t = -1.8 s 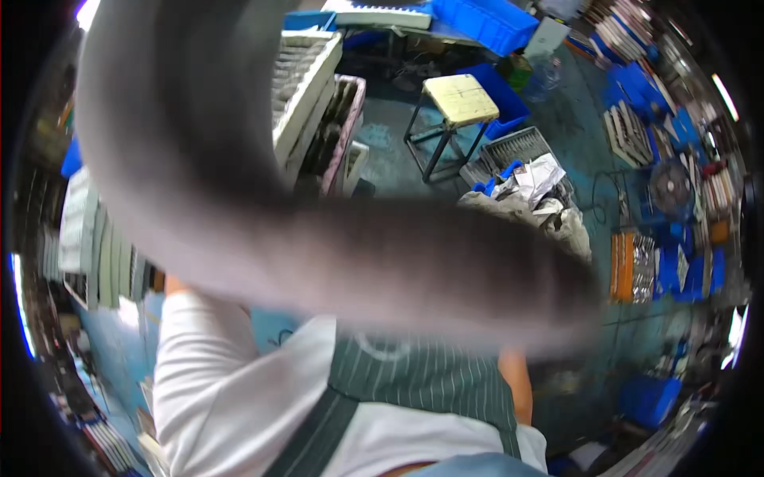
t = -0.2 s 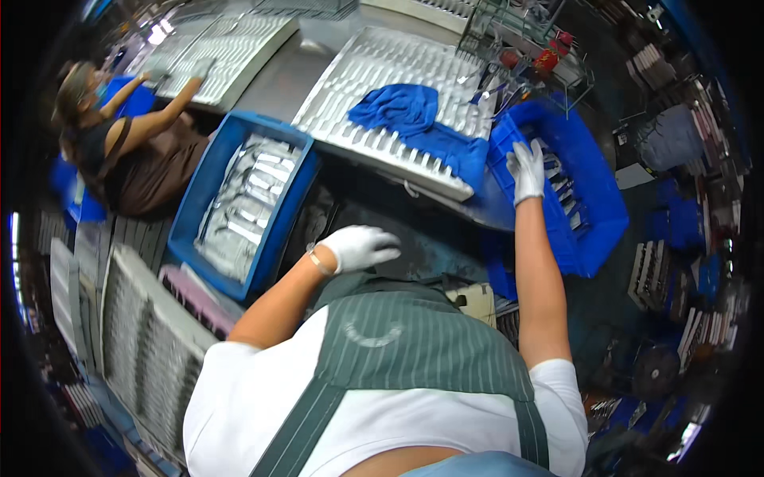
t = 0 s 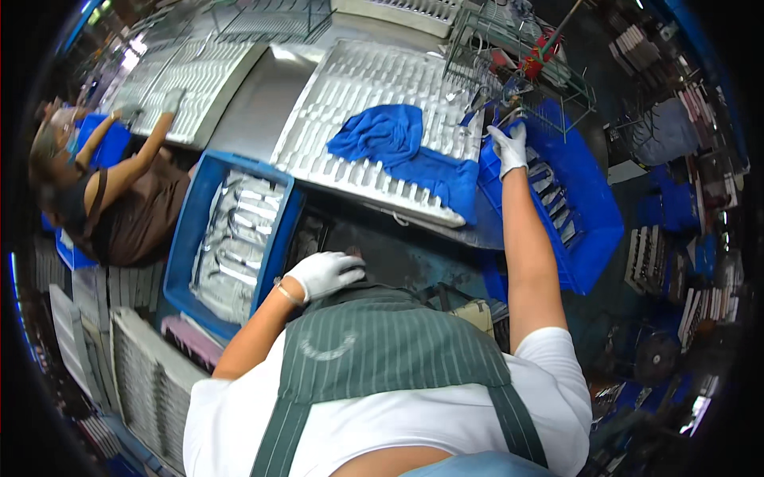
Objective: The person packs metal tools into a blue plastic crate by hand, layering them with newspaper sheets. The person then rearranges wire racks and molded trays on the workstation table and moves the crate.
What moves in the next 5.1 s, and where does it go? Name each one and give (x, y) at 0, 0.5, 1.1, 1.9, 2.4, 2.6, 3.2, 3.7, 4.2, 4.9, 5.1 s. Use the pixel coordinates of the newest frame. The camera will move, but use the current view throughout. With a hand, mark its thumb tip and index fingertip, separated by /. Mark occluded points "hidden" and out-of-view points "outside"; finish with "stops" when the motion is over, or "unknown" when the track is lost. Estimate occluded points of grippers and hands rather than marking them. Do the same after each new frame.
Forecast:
forked chrome handle: hidden (467, 116) (496, 144) (495, 154) (335, 103) (287, 121) (181, 264) (229, 286) (239, 283) (229, 280) (229, 280)
forked chrome handle: hidden (459, 97) (479, 121) (478, 127) (323, 108) (289, 142) (185, 282) (219, 300) (223, 302) (215, 301) (224, 304)
forked chrome handle: hidden hidden hidden hidden hidden hidden (360, 120) (310, 139) (285, 152) (277, 162) (270, 165)
forked chrome handle: hidden hidden hidden hidden hidden hidden (381, 116) (351, 127) (329, 138) (324, 147) (318, 150)
left hand: (360, 276)/(359, 266) (416, 135)/(410, 107) (464, 140)/(461, 140) (454, 180)/(453, 178) (344, 141)/(348, 149) (312, 149)/(322, 153) (195, 271)/(202, 266) (238, 285)/(244, 292) (225, 283)/(224, 297) (248, 287)/(243, 285) (260, 281)/(255, 294)
right hand: (488, 127)/(514, 122) (459, 123)/(456, 121) (463, 152)/(459, 153) (483, 112)/(500, 103) (489, 77)/(506, 81) (480, 66)/(499, 65) (371, 115)/(369, 129) (347, 125)/(349, 138) (324, 134)/(329, 147) (319, 146)/(326, 159) (313, 148)/(322, 161)

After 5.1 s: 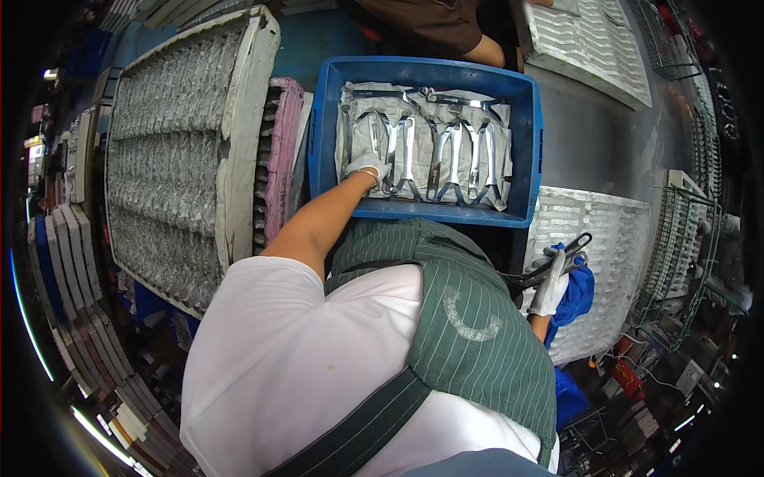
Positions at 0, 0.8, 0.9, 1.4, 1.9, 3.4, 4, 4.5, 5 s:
forked chrome handle: (350, 143) (343, 140) (347, 134) (341, 124) (355, 129) (364, 136) stops
forked chrome handle: (561, 256) (569, 261) (573, 266) (570, 240) (573, 247) stops
forked chrome handle: (565, 270) (563, 270) (564, 275) (568, 248) (585, 286) stops
left hand: (390, 168)/(369, 160) (362, 164)/(363, 169) (358, 160)/(363, 167) (337, 149)/(340, 153) (356, 159)/(347, 143) (422, 198)/(422, 192) (392, 137)/(410, 128) (412, 172)/(419, 162) (365, 176)/(365, 168)
right hand: (564, 252)/(547, 251) (568, 252)/(550, 250) (575, 257)/(559, 252) (578, 232)/(564, 239) (597, 258)/(586, 262) (526, 268)/(534, 262) (415, 328)/(412, 324) (410, 328)/(407, 322) (454, 280)/(454, 274)

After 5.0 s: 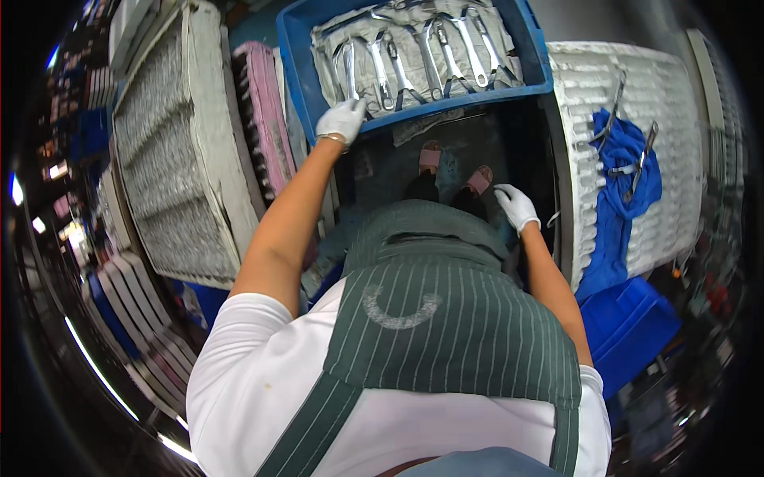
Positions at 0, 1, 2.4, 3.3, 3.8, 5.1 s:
blue plastic crate: (415, 57) (394, 59) (407, 75) (400, 62) stops
crumpled newspaper sheet: hidden hidden (448, 169) (494, 117) (471, 132) outside
left hand: (362, 110)/(362, 104) (354, 130)/(352, 126) (351, 146)/(355, 127) (358, 156)/(366, 138) (444, 131)/(429, 103) (306, 51)/(308, 49)
right hand: (497, 193)/(497, 188) (425, 138)/(421, 136) (457, 179)/(451, 183) (520, 89)/(516, 103) (538, 113)/(520, 120) outside

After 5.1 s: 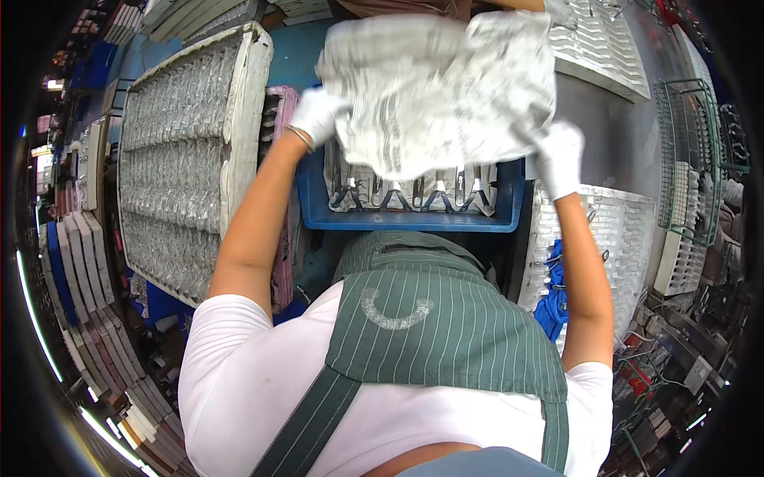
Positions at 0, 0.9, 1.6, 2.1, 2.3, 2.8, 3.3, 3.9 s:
crumpled newspaper sheet: (436, 93) (422, 144) (413, 149) (407, 146) stops
forked chrome handle: (575, 239) (575, 239) (561, 190) (478, 146) (474, 150) (478, 163) stops
forked chrome handle: (588, 278) (588, 278) (588, 278) (588, 278) (588, 278) (588, 278) (587, 274) (579, 263)
left hand: (342, 117)/(343, 115) (392, 165)/(387, 131) (394, 188)/(399, 156) (387, 181)/(379, 148) (373, 194)/(367, 162) (351, 167)/(341, 152) (414, 156)/(412, 144) (487, 208)/(491, 198)
right hand: (541, 140)/(528, 132) (465, 202)/(469, 202) (539, 199)/(544, 207) (463, 170)/(481, 161) (462, 163)/(483, 150) (472, 124)/(481, 116) (592, 267)/(597, 273) (583, 250)/(586, 250)

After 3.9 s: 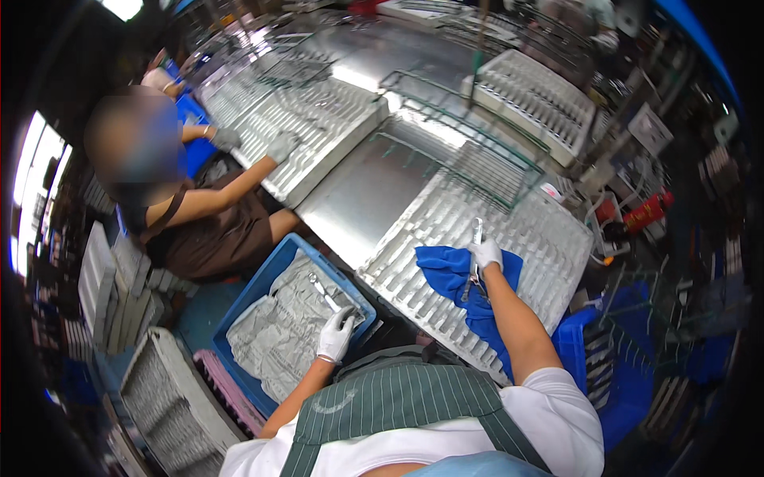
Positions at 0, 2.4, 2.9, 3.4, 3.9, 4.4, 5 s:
blue cloth: (472, 286) (412, 269) (406, 274) (402, 272) (403, 272) (514, 296) (516, 301)
forked chrome handle: (477, 256) (326, 295) (313, 304) (332, 310) (322, 314) stops
left hand: (352, 319)/(351, 310) (364, 301)/(363, 303) (335, 298)/(323, 305) (343, 298)/(337, 307) (280, 330)/(263, 325) (315, 316)/(312, 311) (327, 356)/(323, 359)
right hand: (469, 246)/(476, 242) (433, 294)/(438, 274) (433, 297)/(436, 276) (433, 295)/(435, 275) (442, 291)/(439, 279) (554, 291)/(565, 279) (432, 278)/(426, 264)

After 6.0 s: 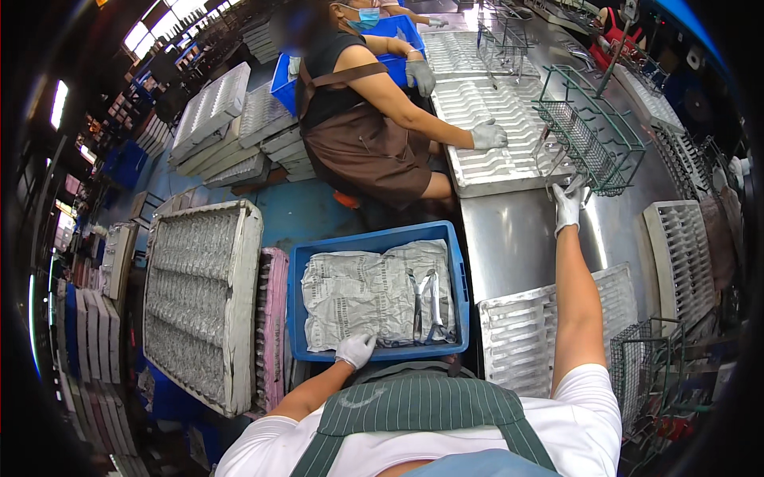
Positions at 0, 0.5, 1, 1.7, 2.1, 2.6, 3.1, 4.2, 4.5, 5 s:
forked chrome handle: (561, 185) (546, 165) (511, 176) (342, 291) (335, 304) (329, 314) hidden (321, 311) stops
forked chrome handle: hidden (538, 152) (519, 174) (419, 274) (388, 281) (329, 303) (345, 297) (344, 308) stops
left hand: (375, 338)/(369, 340) (366, 338)/(361, 342) (374, 333)/(369, 331) (347, 307)/(341, 309) (343, 322)/(330, 315) (344, 329)/(332, 313) (341, 295)/(336, 291) (385, 347)/(382, 342) (379, 341)/(376, 341) (381, 339)/(376, 339)
right hand: (554, 184)/(571, 179) (538, 173)/(546, 168) (502, 182)/(500, 171) (417, 282)/(415, 276) (376, 294)/(380, 294) (340, 322)/(340, 321) (358, 337)/(353, 336) (593, 252)/(599, 252) (605, 247)/(603, 247) (597, 244)/(593, 242)

